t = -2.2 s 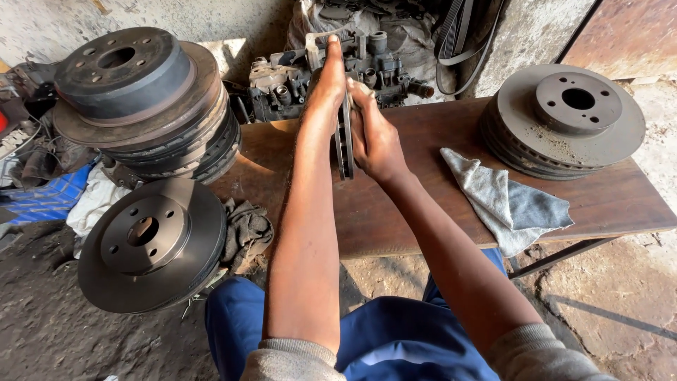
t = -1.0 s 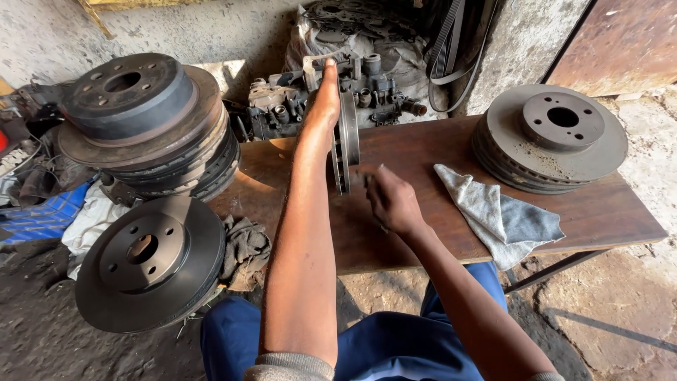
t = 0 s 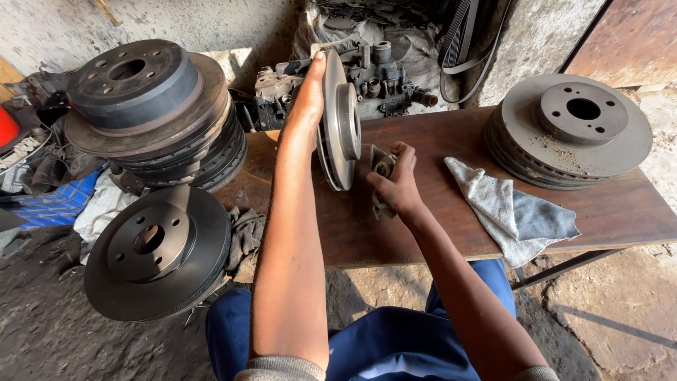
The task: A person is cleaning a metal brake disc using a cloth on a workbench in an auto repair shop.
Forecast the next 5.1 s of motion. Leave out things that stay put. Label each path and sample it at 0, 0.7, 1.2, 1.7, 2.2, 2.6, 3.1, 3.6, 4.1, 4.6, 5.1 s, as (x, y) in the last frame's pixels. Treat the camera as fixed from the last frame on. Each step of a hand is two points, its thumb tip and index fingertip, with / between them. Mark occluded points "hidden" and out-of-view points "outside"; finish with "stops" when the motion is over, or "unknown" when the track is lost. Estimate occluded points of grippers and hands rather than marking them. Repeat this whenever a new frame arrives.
small dirty brown cloth: (382, 171) (364, 120) (371, 110) (376, 108) (381, 111) (375, 138) (368, 164) (365, 140) (357, 146) (360, 164) (350, 191)
left hand: (318, 52)/(322, 57) (332, 60)/(361, 78) (335, 66)/(338, 69) (337, 63)/(339, 68) (338, 62)/(338, 64) (338, 61)/(339, 67) (340, 59)/(339, 66) (340, 59)/(343, 66) (341, 61)/(350, 65) (341, 61)/(337, 65) (344, 61)/(338, 66)
right hand: (374, 179)/(392, 150) (370, 119)/(374, 96) (366, 122)/(376, 101) (359, 131)/(370, 103) (370, 108)/(380, 96) (366, 133)/(374, 122) (351, 172)/(367, 149) (334, 165)/(367, 128) (365, 107)/(376, 83) (373, 130)/(377, 118) (357, 179)/(369, 156)

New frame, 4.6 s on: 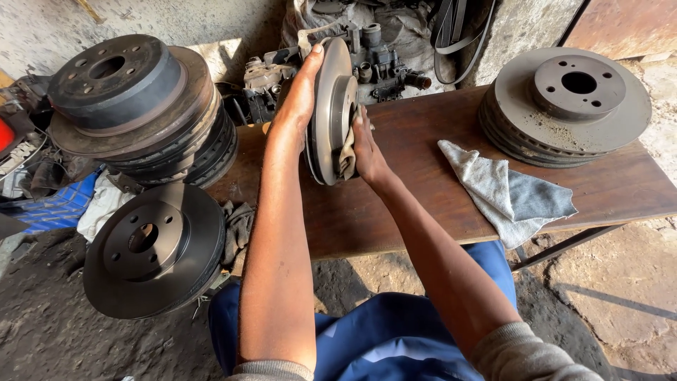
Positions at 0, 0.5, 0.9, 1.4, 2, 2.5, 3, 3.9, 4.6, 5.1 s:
vented metal brake disc: (331, 111) (333, 110) (331, 112) (337, 119) (343, 124) (331, 117) (339, 113) (340, 118) (337, 113) (332, 117)
small dirty brown cloth: (348, 151) (340, 180) (349, 196) (375, 196) (376, 204) (358, 192) (374, 170) (366, 147) (352, 147) (344, 104)
left hand: (317, 45)/(317, 50) (320, 45)/(318, 51) (316, 48)/(321, 50) (324, 72)/(290, 91) (338, 67)/(329, 95) (312, 66)/(308, 67) (311, 54)/(318, 55) (314, 53)/(322, 42) (315, 51)/(321, 51) (316, 44)/(323, 50)
right hand: (358, 116)/(364, 104) (346, 167)/(357, 143) (360, 173)/(352, 159) (379, 148)/(379, 137) (371, 150)/(373, 148) (342, 161)/(351, 139) (360, 155)/(374, 161) (364, 141)/(362, 132) (351, 163)/(352, 143) (348, 105)/(343, 86)

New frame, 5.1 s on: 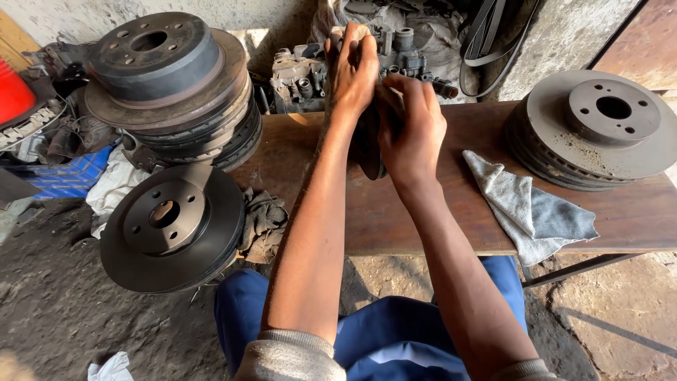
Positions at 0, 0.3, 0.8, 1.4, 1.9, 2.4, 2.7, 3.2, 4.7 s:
vented metal brake disc: (367, 114) (369, 107) (366, 110) (370, 107) (370, 108) (366, 105) (367, 106) (365, 103) (364, 100)
small dirty brown cloth: (387, 102) (383, 139) (389, 125) (387, 135) (387, 162) (378, 135) (380, 148) (376, 135) (376, 126)
left hand: (363, 40)/(367, 47) (362, 37)/(363, 44) (361, 36)/(364, 47) (359, 36)/(362, 45) (361, 37)/(363, 47) (361, 35)/(362, 43) (358, 32)/(363, 41) (358, 28)/(363, 39) (359, 27)/(365, 32)
right hand: (390, 104)/(390, 84) (386, 138)/(383, 120) (386, 127)/(391, 107) (386, 135)/(388, 121) (385, 163)/(388, 154) (374, 141)/(380, 128) (380, 159)/(382, 146) (381, 149)/(377, 133) (379, 128)/(377, 112)

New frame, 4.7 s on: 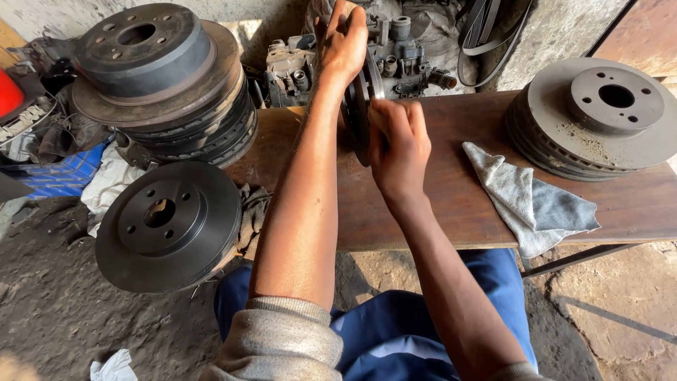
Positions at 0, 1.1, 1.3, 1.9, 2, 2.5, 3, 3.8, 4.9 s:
small dirty brown cloth: (376, 119) (371, 152) (377, 153) (376, 146) (375, 142) (376, 139) (374, 157) (381, 146) (378, 101)
left hand: (356, 14)/(362, 19) (359, 13)/outside (358, 12)/outside (360, 14)/outside (360, 12)/(341, 1) (360, 8)/outside (359, 6)/outside (351, 30)/(359, 29) outside/(361, 50)
right hand: (378, 120)/(376, 103) (379, 172)/(378, 147) (364, 160)/(378, 143) (378, 161)/(375, 149) (376, 153)/(377, 142) (376, 156)/(374, 146) (361, 149)/(374, 154) (370, 144)/(384, 141) (380, 97)/(382, 82)

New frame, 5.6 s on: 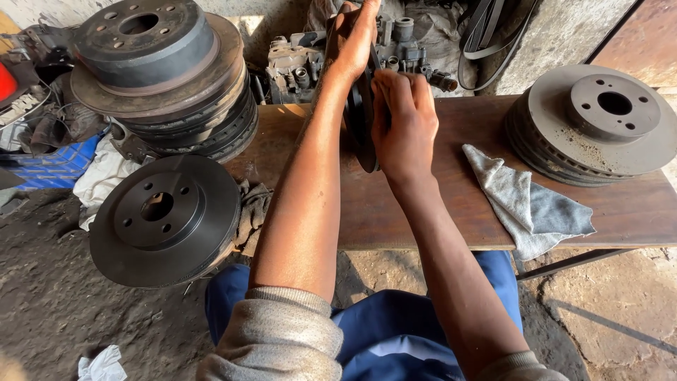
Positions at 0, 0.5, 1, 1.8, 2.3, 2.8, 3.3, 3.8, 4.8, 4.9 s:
small dirty brown cloth: (379, 89) (383, 143) (384, 132) (386, 151) (387, 114) (384, 147) (382, 136) (383, 127) (379, 164) (377, 162)
left hand: outside/(361, 44) outside/(362, 30) outside/(364, 36) outside/(364, 31) outside/(369, 27) outside/(367, 37) outside/(369, 26) outside outside outside
right hand: (382, 87)/(381, 75) (384, 150)/(385, 142) (382, 129)/(385, 121) (391, 149)/(390, 145) (388, 111)/(390, 103) (387, 161)/(387, 147) (385, 154)/(383, 141) (387, 126)/(384, 114) (365, 158)/(380, 166) (365, 160)/(380, 167)

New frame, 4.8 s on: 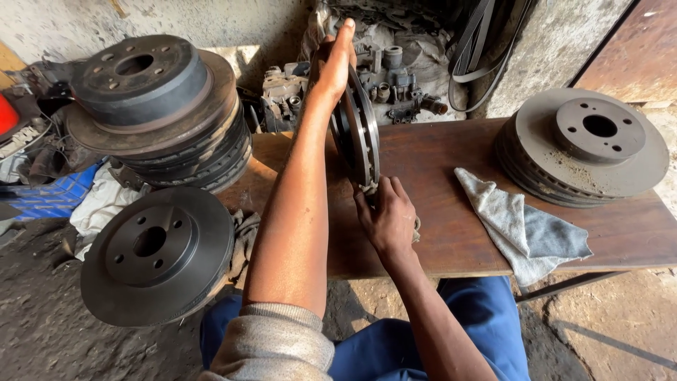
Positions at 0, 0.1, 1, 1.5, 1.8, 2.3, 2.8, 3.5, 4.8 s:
small dirty brown cloth: (371, 195) (370, 192) (369, 199) (374, 190) (372, 184) (372, 161) (394, 181) (374, 157) (375, 158)
left hand: (347, 21)/(349, 24) (350, 21)/(352, 28) (341, 25)/(356, 67) (344, 31)/(363, 68) (352, 36)/(360, 81) (350, 33)/(355, 83) (357, 34)/(362, 83) (358, 38)/(356, 75) (358, 35)/(357, 77)
right hand: (358, 190)/(373, 196) (358, 191)/(373, 197) (356, 199)/(375, 207) (359, 191)/(386, 202) (351, 190)/(391, 155) (372, 155)/(379, 146) (369, 182)/(375, 159) (380, 160)/(376, 149) (377, 169)/(376, 157)

